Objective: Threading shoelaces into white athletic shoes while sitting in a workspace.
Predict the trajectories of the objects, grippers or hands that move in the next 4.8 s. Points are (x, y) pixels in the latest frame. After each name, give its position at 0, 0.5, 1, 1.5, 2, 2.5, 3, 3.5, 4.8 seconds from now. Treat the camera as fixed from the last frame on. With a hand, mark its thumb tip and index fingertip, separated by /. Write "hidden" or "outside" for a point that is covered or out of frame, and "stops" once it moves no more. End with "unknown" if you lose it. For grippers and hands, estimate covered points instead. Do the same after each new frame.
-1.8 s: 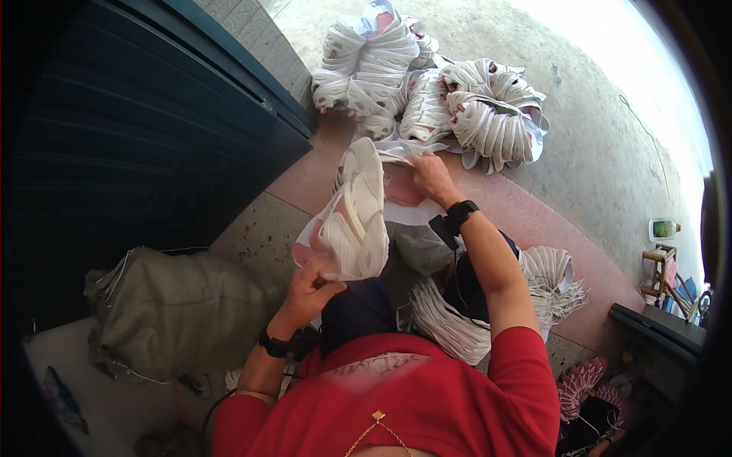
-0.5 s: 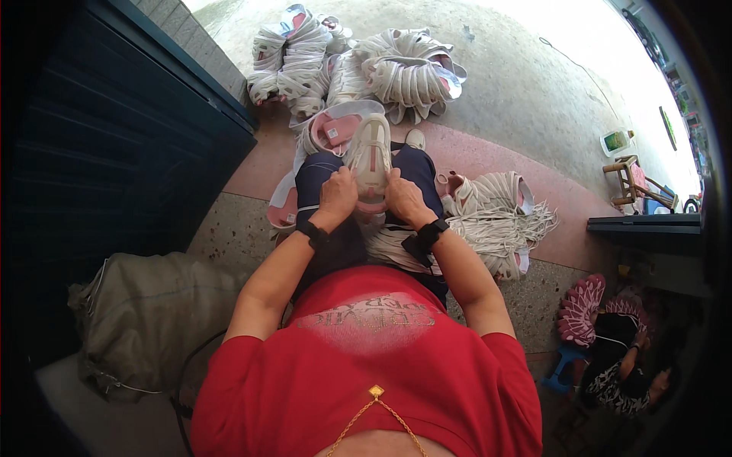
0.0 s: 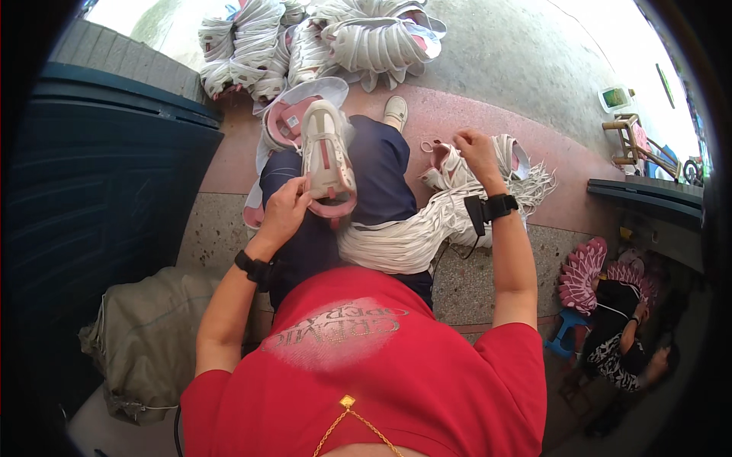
single white shoelace: hidden (434, 143) (490, 123) (403, 96) (332, 217) (344, 181) (336, 140) (327, 136) (318, 141)
left hand: (307, 194)/(303, 184) (305, 193)/(299, 188) (310, 188)/(303, 184) (408, 174)/(423, 122) (307, 176)/(317, 187) (336, 203)/(339, 210) (208, 92)/(213, 87) (316, 151)/(306, 140) (307, 151)/(309, 142)
right hand: (451, 140)/(452, 141) (442, 160)/(450, 170) (508, 89)/(502, 101) (403, 109)/(388, 134) (349, 193)/(349, 204) (354, 123)/(338, 129) (345, 137)/(346, 144) (336, 138)/(338, 139) (321, 138)/(320, 132)

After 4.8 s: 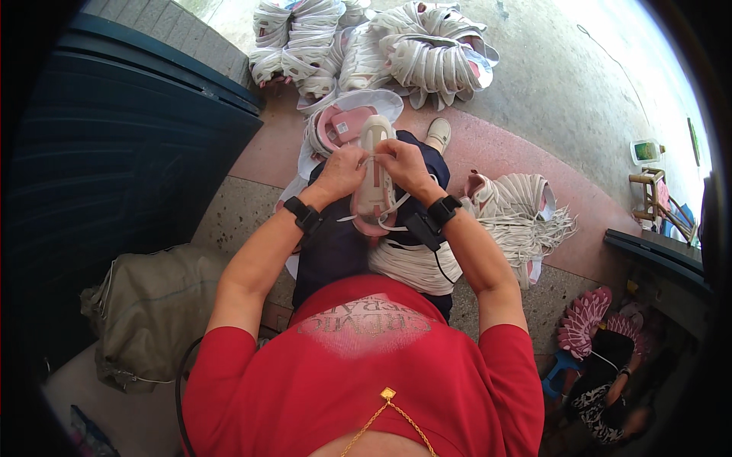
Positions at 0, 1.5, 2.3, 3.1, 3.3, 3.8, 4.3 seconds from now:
single white shoelace: (375, 158) (383, 169) (376, 161) (398, 156) (395, 156) (394, 156) (389, 159)
left hand: (362, 166)/(365, 156) (116, 212)/(120, 204) (307, 154)/(313, 151) (387, 153)/(391, 157) stops
right hand: (379, 155)/(378, 148) (632, 284)/(632, 282) (464, 187)/(464, 179) (410, 164)/(417, 162) (404, 172)/(404, 171) (410, 166)/(405, 163) (397, 158)/(396, 156)

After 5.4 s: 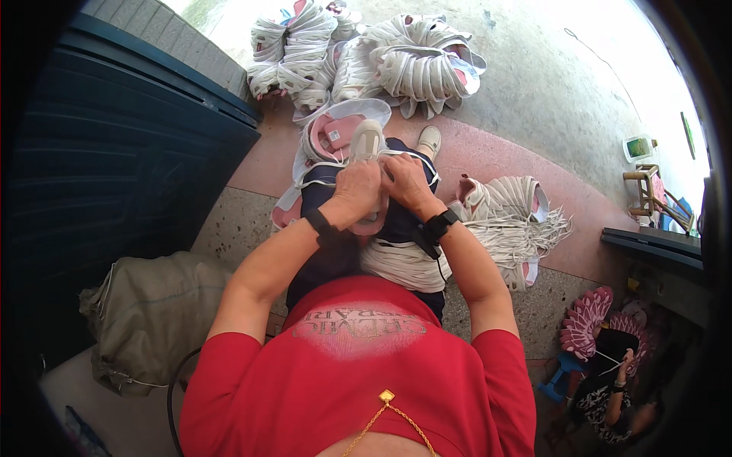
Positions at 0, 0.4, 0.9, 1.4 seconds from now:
single white shoelace: (380, 155) (375, 166) (376, 168) (350, 162)
left hand: (374, 177)/(370, 175) (356, 164)/(360, 160) (378, 147)/(376, 143) (340, 166)/(339, 167)
right hand: (383, 177)/(380, 164) (517, 207)/(511, 198) (542, 204)/(537, 212) (361, 164)/(365, 158)

